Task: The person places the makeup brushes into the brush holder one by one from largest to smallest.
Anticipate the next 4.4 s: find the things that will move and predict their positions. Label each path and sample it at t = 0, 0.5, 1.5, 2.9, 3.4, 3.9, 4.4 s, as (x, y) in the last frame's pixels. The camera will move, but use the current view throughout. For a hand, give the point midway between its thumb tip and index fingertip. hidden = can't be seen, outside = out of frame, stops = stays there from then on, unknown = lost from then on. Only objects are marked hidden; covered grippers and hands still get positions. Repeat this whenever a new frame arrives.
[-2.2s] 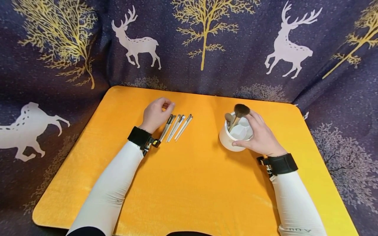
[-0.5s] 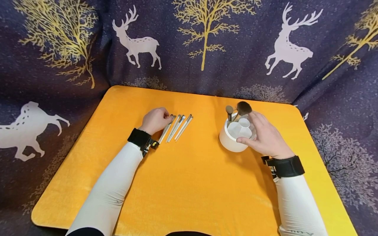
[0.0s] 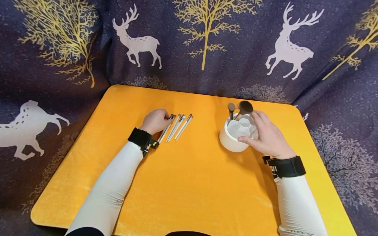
white makeup brush with flat dark tip: (165, 129) (165, 129) (165, 129) (167, 120) (172, 115) (176, 112) (180, 111)
left hand: (169, 120) (169, 122) (166, 123) (169, 112) (173, 107) (177, 104) (181, 102)

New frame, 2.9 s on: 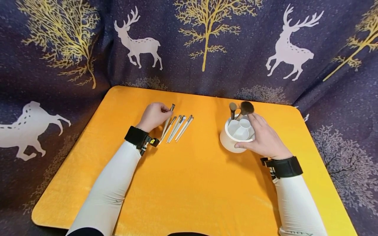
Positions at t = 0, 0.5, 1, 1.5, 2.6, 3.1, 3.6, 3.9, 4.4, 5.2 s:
white makeup brush with flat dark tip: (168, 121) (172, 116) (177, 112) (181, 111) (192, 108) (199, 105) (203, 105) (206, 105) (212, 105) (222, 107)
left hand: (170, 113) (174, 107) (178, 105) (182, 102) (194, 99) (200, 97) (205, 98) (208, 97) (214, 97) (224, 100)

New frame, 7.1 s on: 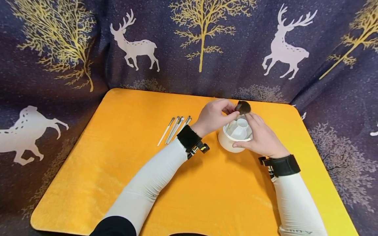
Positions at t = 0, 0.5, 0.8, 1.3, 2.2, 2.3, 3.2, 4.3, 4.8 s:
white makeup brush with flat dark tip: (232, 121) (232, 131) stops
left hand: (237, 112) (232, 109) (226, 106) (216, 103) (189, 102) (186, 102) (173, 110) (169, 123) (168, 125)

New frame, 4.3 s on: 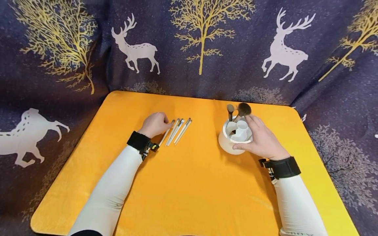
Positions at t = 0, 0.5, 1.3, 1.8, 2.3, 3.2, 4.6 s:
thin white makeup brush with small tip: (167, 134) (166, 133) (167, 133) (166, 134) (166, 133) (165, 132) (169, 124)
left hand: (169, 125) (168, 127) (169, 127) (168, 128) (168, 128) (166, 128) (171, 114)

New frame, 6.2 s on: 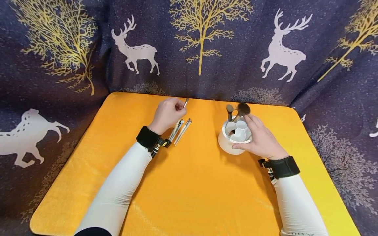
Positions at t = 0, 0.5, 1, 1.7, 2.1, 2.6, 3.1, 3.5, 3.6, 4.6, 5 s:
thin white makeup brush with small tip: (180, 116) (188, 113) (196, 110) (210, 109) (218, 108) (226, 108) (233, 110) (234, 112) (234, 113) (230, 127) (230, 127)
left hand: (182, 108) (190, 104) (198, 101) (211, 100) (218, 101) (225, 101) (231, 103) (234, 104) (234, 105) (235, 110) (226, 108)

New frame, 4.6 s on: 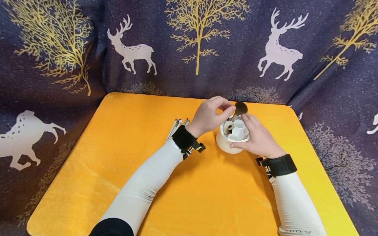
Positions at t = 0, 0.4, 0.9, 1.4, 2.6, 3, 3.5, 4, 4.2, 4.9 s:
left hand: (232, 109) (223, 108) (206, 108) (194, 108) (180, 107) (177, 106) (173, 110) (173, 119) (173, 123) (169, 129)

